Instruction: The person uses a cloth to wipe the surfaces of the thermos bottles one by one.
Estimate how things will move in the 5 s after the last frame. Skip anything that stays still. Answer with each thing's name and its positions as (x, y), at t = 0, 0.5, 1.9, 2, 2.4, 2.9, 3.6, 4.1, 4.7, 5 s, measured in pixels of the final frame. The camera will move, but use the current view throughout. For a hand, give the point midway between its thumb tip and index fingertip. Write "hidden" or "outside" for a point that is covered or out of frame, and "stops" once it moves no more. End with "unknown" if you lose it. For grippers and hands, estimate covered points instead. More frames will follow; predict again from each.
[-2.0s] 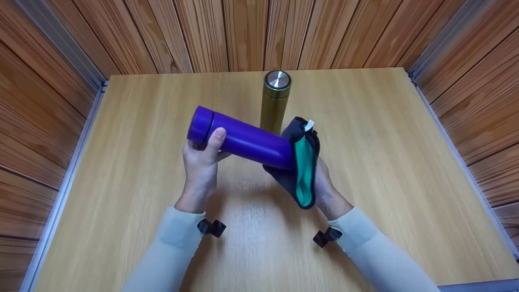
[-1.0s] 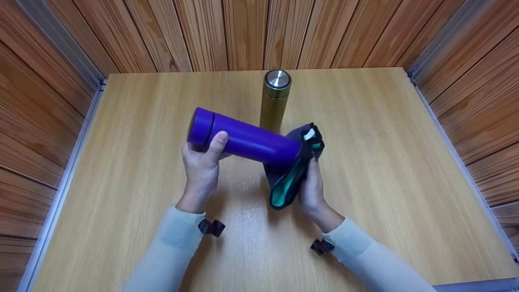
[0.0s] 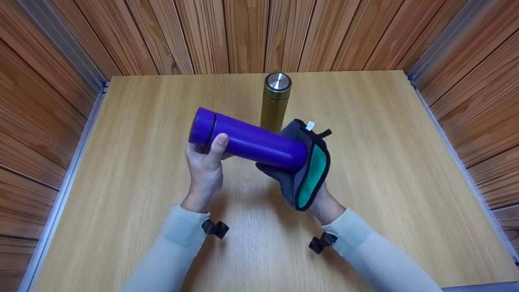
purple thermos bottle: (248, 142) (248, 142) (245, 147) (246, 152) (246, 149) (244, 144) (236, 144) (219, 141) (214, 137) (214, 133)
left hand: (222, 130) (224, 132) (222, 134) (226, 137) (233, 138) (231, 134) (226, 135) (220, 129) (218, 123) (220, 120)
right hand: (298, 135) (310, 151) unknown

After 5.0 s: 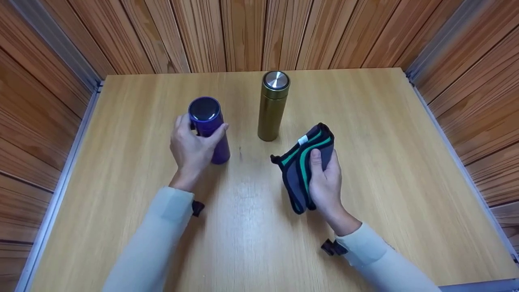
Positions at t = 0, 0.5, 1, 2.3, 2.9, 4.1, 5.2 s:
gray and green cloth: (304, 167) (302, 167) (303, 167) (307, 172) (309, 174) (313, 172) (315, 172)
left hand: (217, 119) (218, 118) (210, 116) (242, 144) (268, 135) (274, 95) (279, 84)
right hand: (319, 148) (316, 149) (316, 150) (316, 157) (318, 159) (323, 157) (325, 156)

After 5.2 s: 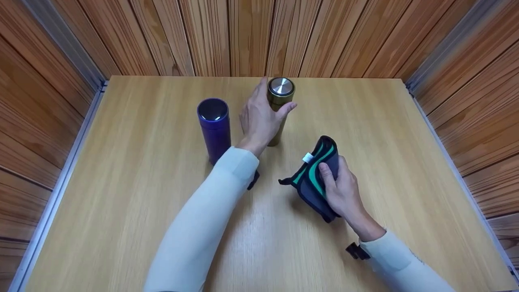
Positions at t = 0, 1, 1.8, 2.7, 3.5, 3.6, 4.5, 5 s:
gold thermos with silver lid: (277, 114) (277, 121) (273, 136) (272, 152) (273, 158) stops
gray and green cloth: (317, 178) (318, 177) (317, 177) (312, 172) (292, 162) (288, 165) (284, 175) (283, 170)
left hand: (284, 90) (287, 98) (285, 113) (285, 134) (289, 140) stops
right hand: (327, 163) (329, 162) (327, 162) (323, 159) (300, 146) (297, 145) (295, 153) (284, 159)

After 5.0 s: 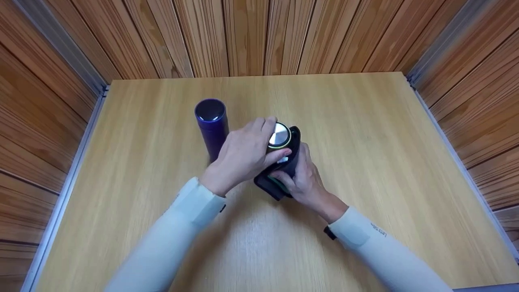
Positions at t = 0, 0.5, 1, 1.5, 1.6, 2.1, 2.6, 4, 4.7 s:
gray and green cloth: (282, 168) (281, 180) (282, 176) (281, 176) (281, 176) (277, 179) (277, 175) (285, 170) (278, 177)
right hand: (283, 157) (285, 165) (286, 161) (287, 160) (287, 161) (285, 164) (284, 162) (295, 149) (286, 164)

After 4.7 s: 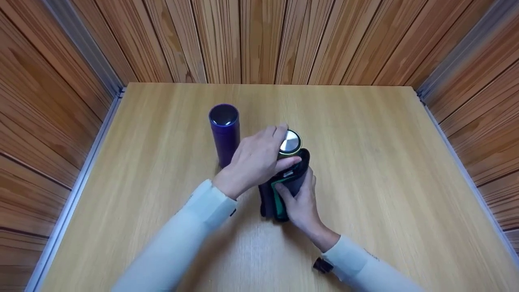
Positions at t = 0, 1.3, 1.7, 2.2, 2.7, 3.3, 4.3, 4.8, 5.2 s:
gray and green cloth: (285, 183) (300, 161) (302, 157) (300, 161) (303, 155) (297, 166) (299, 167) (297, 174) (300, 165)
right hand: (294, 171) (307, 141) (301, 131) (300, 136) (298, 135) (294, 141) (294, 149) (291, 146) (294, 145)

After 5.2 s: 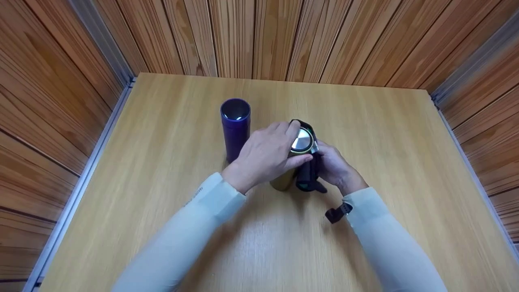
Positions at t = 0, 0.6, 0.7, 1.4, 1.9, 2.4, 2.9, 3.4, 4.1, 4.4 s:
gray and green cloth: (309, 165) (306, 175) (306, 177) (312, 166) (309, 181) (302, 185) (306, 179) (312, 172) (310, 179) (315, 176)
right hand: (304, 143) (299, 154) (299, 154) (310, 141) (313, 162) (312, 170) (308, 171) (309, 160) (309, 168) (314, 164)

